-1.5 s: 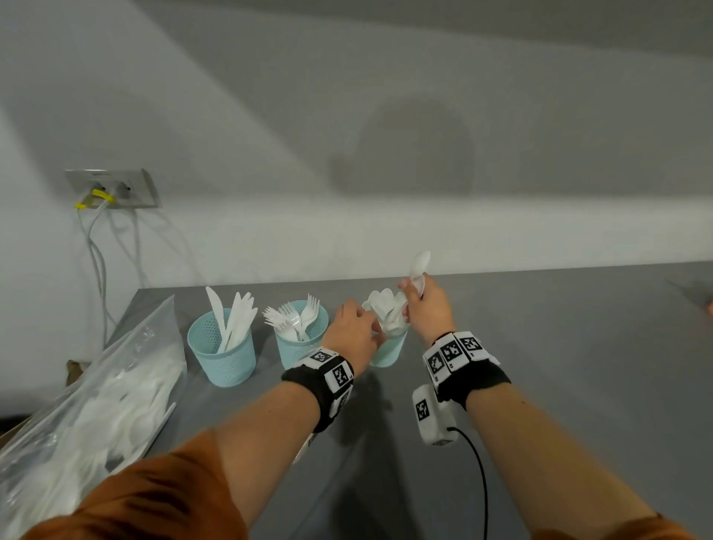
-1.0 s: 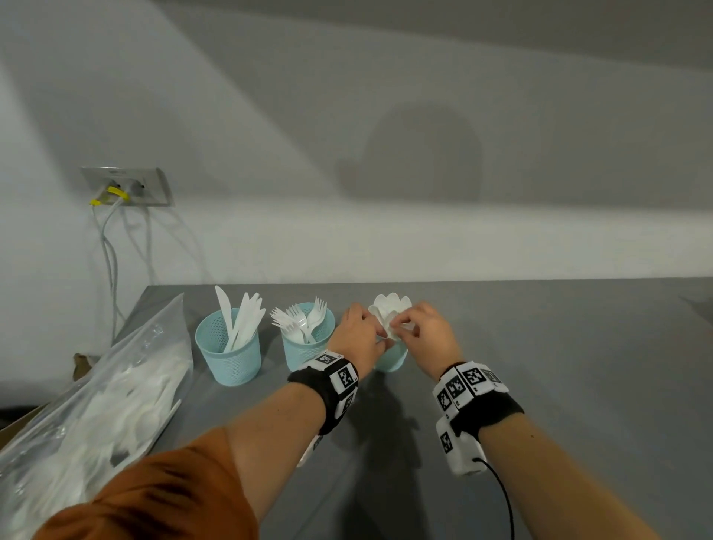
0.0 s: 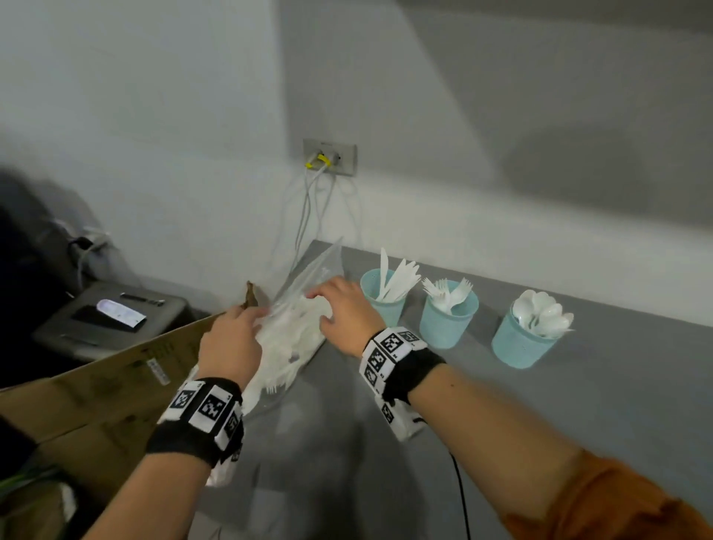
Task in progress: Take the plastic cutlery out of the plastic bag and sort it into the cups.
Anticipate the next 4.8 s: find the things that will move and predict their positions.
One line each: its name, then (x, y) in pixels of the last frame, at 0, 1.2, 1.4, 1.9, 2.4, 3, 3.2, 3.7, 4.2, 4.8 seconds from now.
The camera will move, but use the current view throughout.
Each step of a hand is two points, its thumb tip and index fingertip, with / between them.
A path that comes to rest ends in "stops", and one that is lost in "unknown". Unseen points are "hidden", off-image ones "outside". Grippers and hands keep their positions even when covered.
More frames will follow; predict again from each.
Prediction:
clear plastic bag of cutlery: (287, 334) (447, 395) (441, 398) (409, 386) (413, 386) (410, 402) (412, 397) (418, 393) (417, 392) (412, 403)
left hand: (244, 336)/(265, 311) (318, 338)/(319, 336) (319, 331)/(312, 333) (308, 316)/(305, 318) (356, 339)/(359, 335) (364, 385)/(346, 380) (370, 368)/(360, 368) (329, 372)/(356, 377) (326, 378)/(358, 358) (346, 435)/(361, 352)
right hand: (325, 316)/(308, 296) (322, 336)/(322, 329) (324, 328)/(324, 328) (555, 379)/(555, 379) (498, 394)/(494, 379) (459, 407)/(477, 403) (489, 388)/(491, 392) (524, 403)/(496, 385) (511, 427)/(499, 387) (443, 426)/(439, 401)

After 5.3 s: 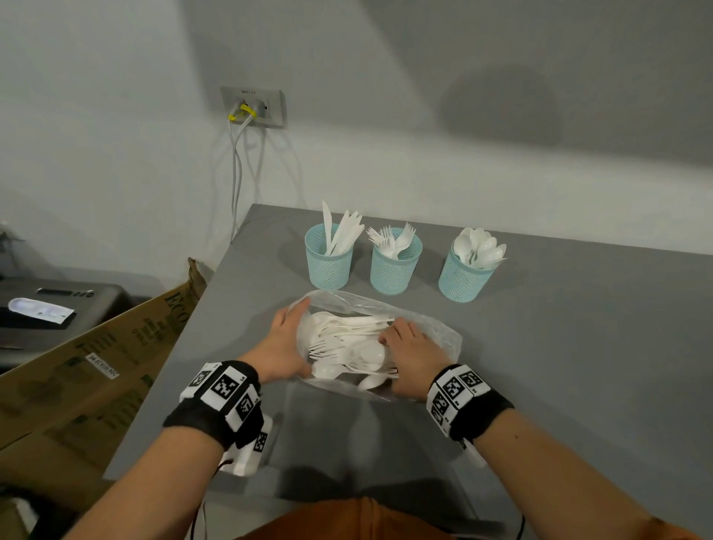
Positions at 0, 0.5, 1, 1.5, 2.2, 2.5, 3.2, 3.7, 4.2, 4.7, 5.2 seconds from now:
bunch of white plastic cutlery: hidden hidden (350, 339) (354, 321) (354, 298) (374, 261) (363, 273) (348, 311) (357, 275) (360, 244) (310, 231)
few white plastic knives: hidden hidden hidden hidden hidden hidden hidden hidden hidden (379, 178) (358, 171)
left hand: (309, 374)/(308, 298) (303, 369)/(305, 296) (297, 364)/(302, 293) (307, 285)/(318, 281) (333, 261)/(345, 255) (355, 322)/(354, 277) (371, 311)/(363, 273) (365, 330)/(362, 316) (375, 298)/(371, 282) (376, 269)/(369, 256) (327, 246)/(319, 233)
right hand: (381, 384)/(380, 343) (373, 373)/(379, 347) (362, 360)/(369, 345) (360, 346)/(362, 327) (336, 317)/(341, 301) (345, 266)/(345, 273) (344, 264)/(367, 227) (353, 283)/(342, 274) (357, 232)/(359, 252) (363, 185)/(348, 200) (354, 157)/(350, 168)

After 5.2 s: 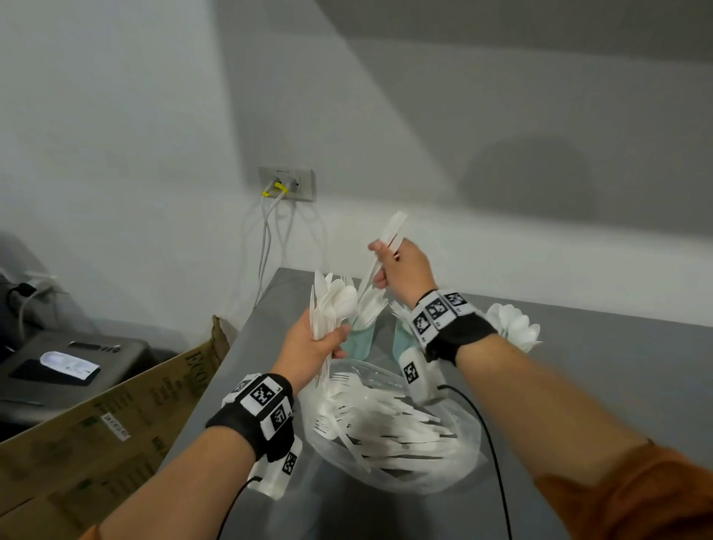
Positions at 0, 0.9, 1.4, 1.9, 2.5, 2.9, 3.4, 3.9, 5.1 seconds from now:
bunch of white plastic cutlery: (332, 310) (349, 323) (361, 313) (368, 308) (328, 298) (330, 300) (335, 300) (321, 286) (379, 297)
few white plastic knives: hidden hidden (363, 276) (378, 250) (366, 286) hidden hidden hidden hidden
white plastic knife: hidden hidden hidden hidden hidden hidden (343, 272) (384, 240) hidden
left hand: (349, 325)/(341, 311) (363, 339)/(359, 326) (376, 339)/(369, 325) (378, 331)/(371, 314) (333, 316)/(325, 304) (336, 312)/(322, 290) (350, 305)/(337, 291) (333, 298)/(328, 294) (384, 310)/(388, 305)
right hand: (379, 238)/(374, 247) (347, 292)/(346, 299) (364, 262)/(361, 271) (382, 234)/(377, 248) (375, 260)/(371, 270) (335, 267)/(346, 284) (345, 262)/(344, 253) (409, 202)/(398, 201) (476, 228)/(460, 218)

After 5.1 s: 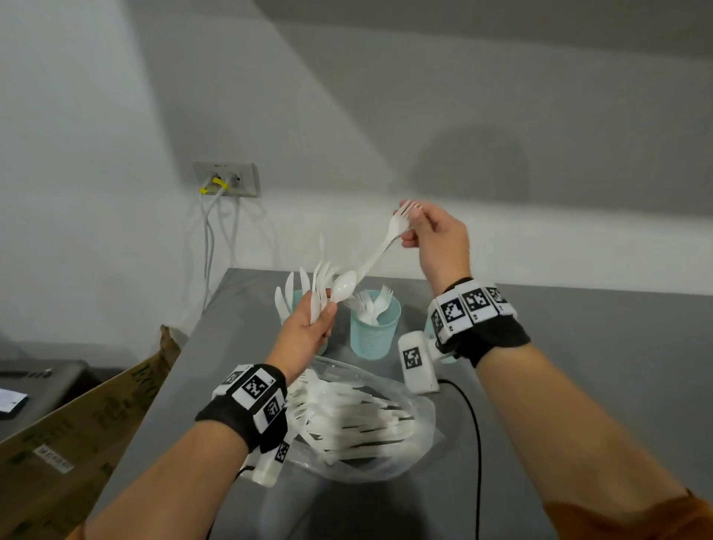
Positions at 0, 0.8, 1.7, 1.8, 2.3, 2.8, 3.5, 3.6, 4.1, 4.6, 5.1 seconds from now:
bunch of white plastic cutlery: (328, 289) (350, 292) (348, 278) (344, 280) (354, 291) (372, 288) (510, 286) (507, 289) (467, 298) hidden hidden
few white plastic forks: hidden hidden (374, 288) (381, 282) (382, 304) hidden hidden hidden hidden hidden hidden
left hand: (333, 302)/(337, 296) (360, 303)/(358, 297) (354, 286)/(360, 302) (348, 289)/(356, 300) (359, 302)/(356, 308) (388, 290)/(380, 316) (440, 322)/(446, 314) (445, 329)/(441, 318) (458, 327)/(445, 319) (403, 342)/(411, 340) (283, 430)/(289, 386)
right hand: (416, 214)/(401, 205) (370, 260)/(367, 271) (372, 281)/(380, 261) (389, 264)/(399, 244) (391, 257)/(381, 250) (403, 296)/(401, 262) (476, 294)/(473, 302) (477, 299)/(476, 305) (453, 312)/(461, 308) (423, 317)/(420, 310) (375, 456)/(372, 401)

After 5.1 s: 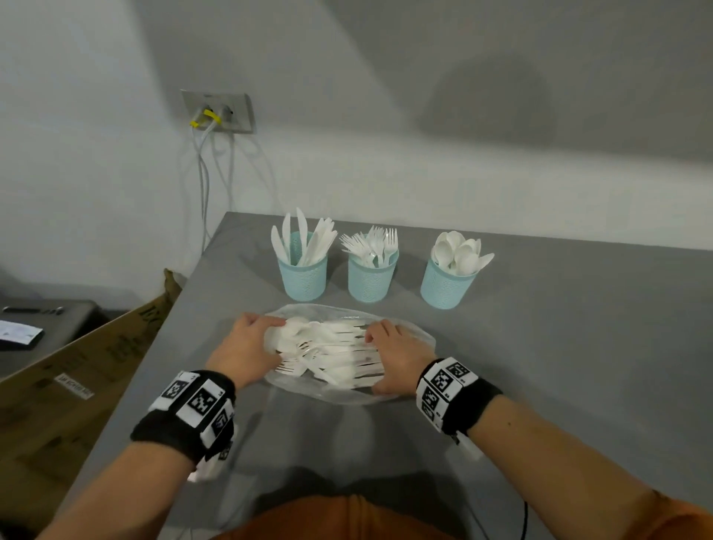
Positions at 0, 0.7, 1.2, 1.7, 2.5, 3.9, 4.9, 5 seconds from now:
bunch of white plastic spoons and forks: hidden (314, 350) (316, 347) (320, 319) (327, 265) (281, 310) (264, 276) (261, 279)
left hand: (279, 362)/(285, 323) (283, 366)/(287, 313) (278, 360)/(282, 305) (266, 350)/(267, 301) (302, 321)/(299, 284) (310, 325)/(308, 327) (297, 302)/(299, 292) (301, 299)/(300, 291)
right hand: (366, 387)/(365, 338) (320, 380)/(328, 322) (330, 364)/(338, 337) (346, 341)/(346, 318) (315, 287)/(311, 284) (295, 292)/(277, 272) (270, 288)/(271, 285) (273, 279)/(275, 278)

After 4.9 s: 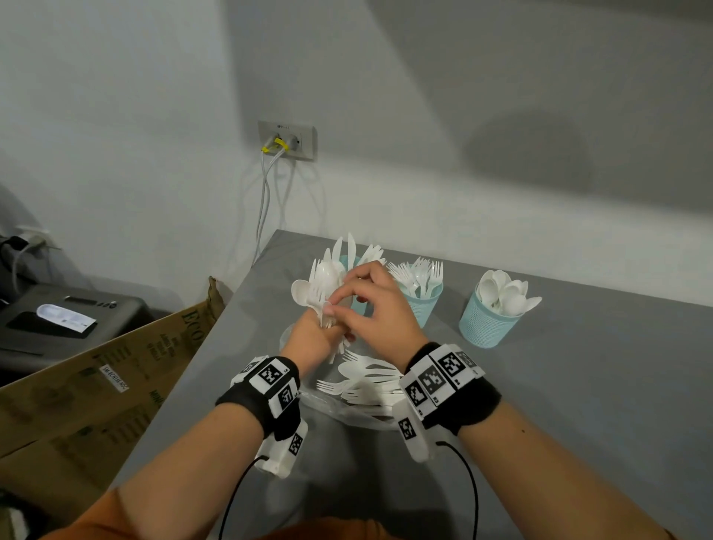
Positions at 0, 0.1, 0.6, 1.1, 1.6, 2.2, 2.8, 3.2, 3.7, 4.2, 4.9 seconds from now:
bunch of white plastic spoons and forks: (320, 295) (317, 297) (311, 291) (299, 274) (315, 255) (332, 265) (366, 254) (365, 250) (373, 251) (385, 255) (387, 273)
white plastic knife: hidden hidden (389, 259) (360, 265) hidden hidden hidden hidden hidden hidden hidden
few white plastic forks: hidden hidden hidden hidden hidden (404, 218) (419, 254) (452, 256) (432, 267) hidden hidden
left hand: (344, 323)/(348, 313) (349, 321)/(349, 313) (338, 308)/(336, 313) (330, 295)/(333, 291) (329, 283)/(323, 274) (357, 288)/(352, 293) (388, 267)/(391, 283) (389, 259)/(389, 277) (392, 261)/(395, 275) (401, 267)/(403, 284) (399, 292)/(388, 292)
right hand: (328, 307)/(330, 304) (332, 299)/(334, 299) (404, 213)/(402, 212) (359, 267)/(357, 271) (303, 272)/(318, 277) (389, 214)/(388, 222) (420, 238)/(424, 234) (454, 241)/(450, 239) (463, 223)/(447, 211) (425, 226)/(412, 220) (407, 257)/(399, 242)

